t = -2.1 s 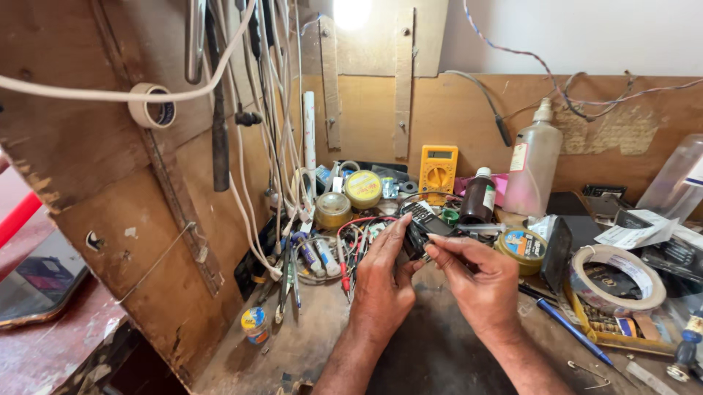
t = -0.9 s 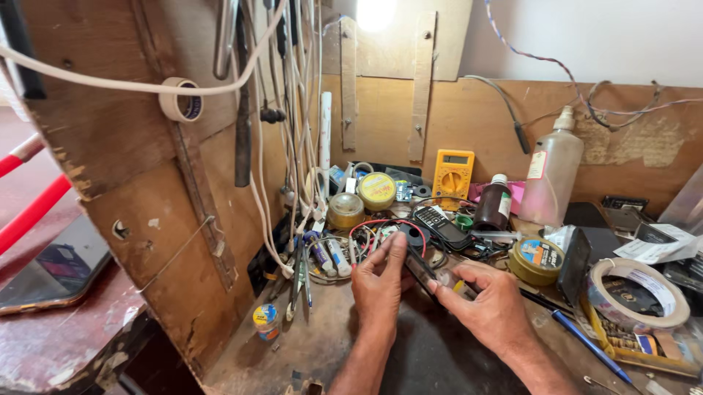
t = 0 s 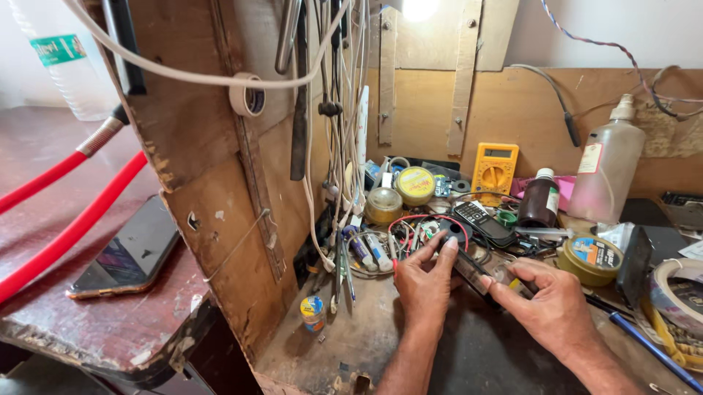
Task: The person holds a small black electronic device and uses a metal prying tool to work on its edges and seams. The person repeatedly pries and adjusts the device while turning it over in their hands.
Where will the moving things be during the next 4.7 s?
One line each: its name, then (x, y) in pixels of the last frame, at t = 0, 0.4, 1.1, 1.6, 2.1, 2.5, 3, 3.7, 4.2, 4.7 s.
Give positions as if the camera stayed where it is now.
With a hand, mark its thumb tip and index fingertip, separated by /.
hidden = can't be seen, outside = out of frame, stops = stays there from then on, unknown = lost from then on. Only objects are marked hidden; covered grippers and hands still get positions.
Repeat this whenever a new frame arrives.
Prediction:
small black mobile phone: (472, 273) (473, 272) (484, 281) (480, 280) (486, 283) (486, 285) (489, 288) (475, 302) (464, 298) (461, 300)
metal prying tool with yellow band: (515, 284) (514, 287) (497, 254) (496, 262) (493, 258) (490, 259) (493, 271) (518, 296) (486, 277) (497, 295)
left hand: (452, 243)/(447, 230) (469, 256)/(450, 227) (452, 244)/(456, 235) (452, 242)/(456, 237) (453, 245)/(457, 236) (451, 245)/(455, 237) (454, 241)/(456, 240) (452, 252)/(459, 258) (435, 247)/(452, 249) (433, 249)/(450, 248)
right hand: (488, 284)/(502, 282) (487, 285)/(511, 284) (476, 249)/(479, 241) (477, 259)/(477, 248) (475, 257)/(473, 250) (475, 258)/(477, 253) (479, 255)/(480, 252) (489, 273)/(485, 272) (474, 270)/(478, 272) (467, 269)/(469, 274)

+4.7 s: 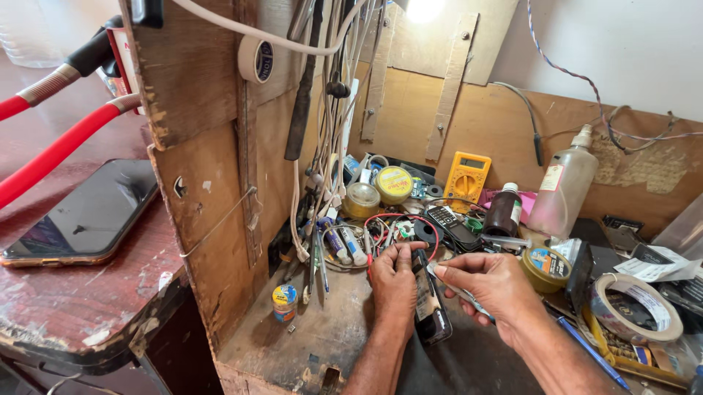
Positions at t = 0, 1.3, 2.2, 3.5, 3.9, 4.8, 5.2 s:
small black mobile phone: (428, 298) (448, 275) (452, 274) (443, 276) (451, 277) stops
metal prying tool with yellow band: (465, 295) (487, 292) (496, 269) hidden (476, 266) (488, 277) (461, 249)
left hand: (406, 247)/(422, 248) (442, 245)/(428, 234) (453, 256)/(416, 231) (444, 255)/(430, 252) (451, 261)/(430, 249) (457, 263)/(430, 234) (453, 261)/(425, 232)
right hand: (439, 269)/(440, 274) (463, 285)/(476, 280) (471, 258)/(474, 247) (445, 247)/(443, 242) (442, 248)/(442, 240) (445, 249)/(446, 240) (443, 246)/(441, 234)

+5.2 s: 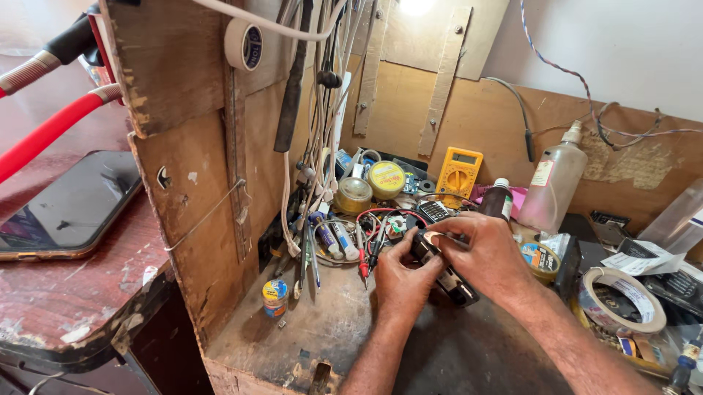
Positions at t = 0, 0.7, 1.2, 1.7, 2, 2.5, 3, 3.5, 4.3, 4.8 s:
small black mobile phone: (446, 272) (421, 251) (449, 278) (450, 275) (448, 275) (448, 274) (437, 270) (446, 277) (444, 273) (444, 270)
metal prying tool with yellow band: (453, 244) (467, 261) (477, 274) (484, 273) (482, 273) (455, 246) (451, 247) (447, 248) (480, 263) (480, 277)
left hand: (445, 255)/(417, 226) (438, 251)/(423, 235) (451, 258)/(441, 240) (454, 257)/(428, 227) (452, 255)/(434, 234) (448, 258)/(417, 230) (441, 251)/(428, 238) (445, 259)/(424, 234) (450, 253)/(414, 227) (453, 262)/(418, 226)
right hand: (435, 241)/(432, 228) (433, 241)/(432, 242) (431, 241)/(430, 236) (450, 235)/(447, 226) (446, 240)/(445, 223) (436, 244)/(442, 238) (442, 248)/(436, 244) (436, 244)/(439, 239) (448, 268)/(463, 249) (452, 283)/(468, 273)

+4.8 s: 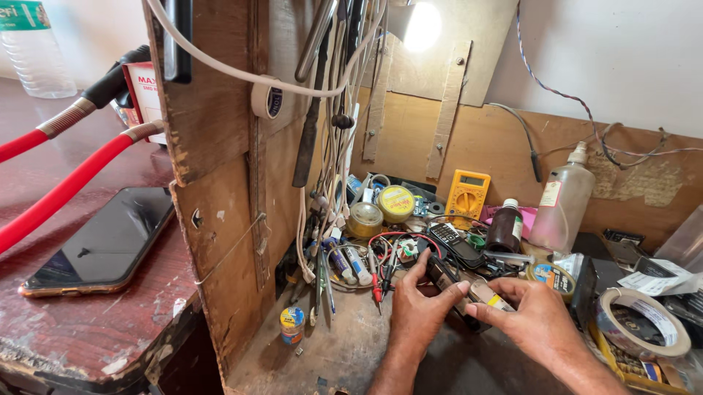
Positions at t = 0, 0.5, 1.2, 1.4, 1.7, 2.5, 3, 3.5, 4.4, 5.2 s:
metal prying tool with yellow band: (494, 301) (482, 281) (472, 276) (476, 280) (481, 286) (494, 300) (468, 268) (478, 279) (495, 300) (469, 270)
left hand: (466, 286)/(430, 250) (463, 288)/(426, 253) (462, 284)/(427, 252) (459, 284)/(438, 257) (458, 279)/(441, 264) (461, 288)/(435, 248) (463, 283)/(431, 250) (458, 283)/(440, 255) stops
right hand: (466, 306)/(481, 297) (463, 273)/(468, 266) (460, 275)/(456, 265) (457, 273)/(456, 268) (457, 270)/(456, 264) (456, 272)/(454, 273) (453, 267)/(455, 256) (450, 268)/(451, 260) (457, 271)/(455, 271) (451, 263)/(453, 256)

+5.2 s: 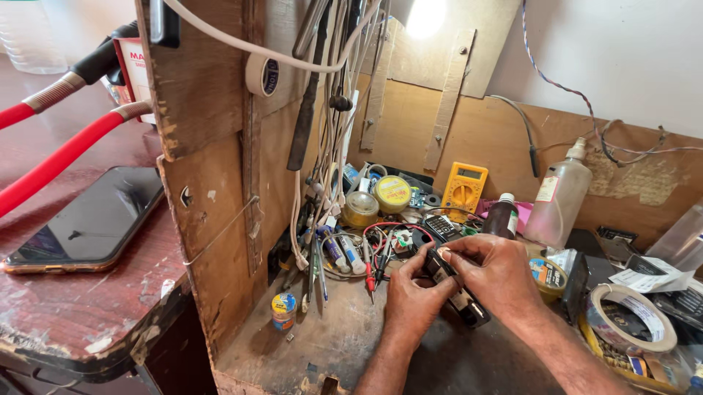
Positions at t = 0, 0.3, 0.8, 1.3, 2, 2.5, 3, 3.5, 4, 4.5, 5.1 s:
small black mobile phone: (457, 290) (449, 286) (447, 288) (458, 290) (451, 288) (436, 273) (457, 290) (456, 288) (447, 279) (457, 278) (454, 283)
metal prying tool with yellow band: (462, 261) (466, 267) (472, 276) (478, 285) (462, 259) (460, 259) (459, 259) (488, 292) (486, 296) (500, 307) (490, 299)
left hand: (459, 279)/(435, 244) (455, 275)/(441, 250) (451, 273)/(439, 250) (461, 280)/(447, 252) (456, 274)/(436, 248) (452, 273)/(429, 247) (454, 281)/(426, 249) (460, 280)/(438, 243) (456, 273)/(423, 239) (447, 273)/(446, 251) (452, 273)/(449, 252)
right hand: (445, 254)/(448, 247) (444, 255)/(446, 248) (442, 254)/(442, 250) (443, 256)/(444, 251) (444, 254)/(445, 244) (440, 254)/(441, 251) (439, 254)/(440, 249) (452, 252)/(449, 250) (460, 299)/(467, 285) (484, 287)/(481, 293) (479, 292)/(473, 298)

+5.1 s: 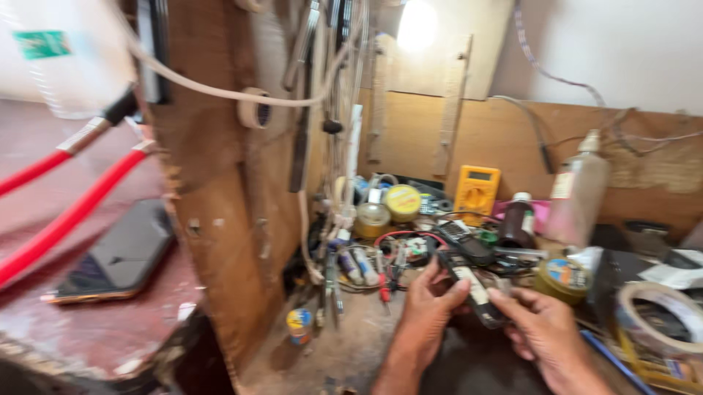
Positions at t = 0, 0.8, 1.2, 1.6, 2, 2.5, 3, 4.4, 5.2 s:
small black mobile phone: (470, 289) (446, 291) (445, 267) (441, 260) (444, 261) (448, 261) stops
metal prying tool with yellow band: (510, 304) (514, 316) (506, 308) (513, 300) (503, 281) (496, 270) (498, 278) (492, 268) (491, 283)
left hand: (465, 279)/(462, 258) (438, 275)/(447, 255) (465, 274)/(459, 254) (471, 270)/(444, 240) (471, 279)/(435, 222) (473, 280)/(439, 223) (475, 283)/(446, 224) (477, 286)/(442, 223) (471, 277)/(438, 229)
right hand: (497, 297)/(493, 304) (514, 278)/(490, 280) (510, 275)/(493, 267) (519, 276)/(499, 268) (492, 276)/(489, 263) (472, 261)/(475, 243) (474, 265)/(476, 244) (468, 267)/(465, 250) (469, 265)/(464, 257)

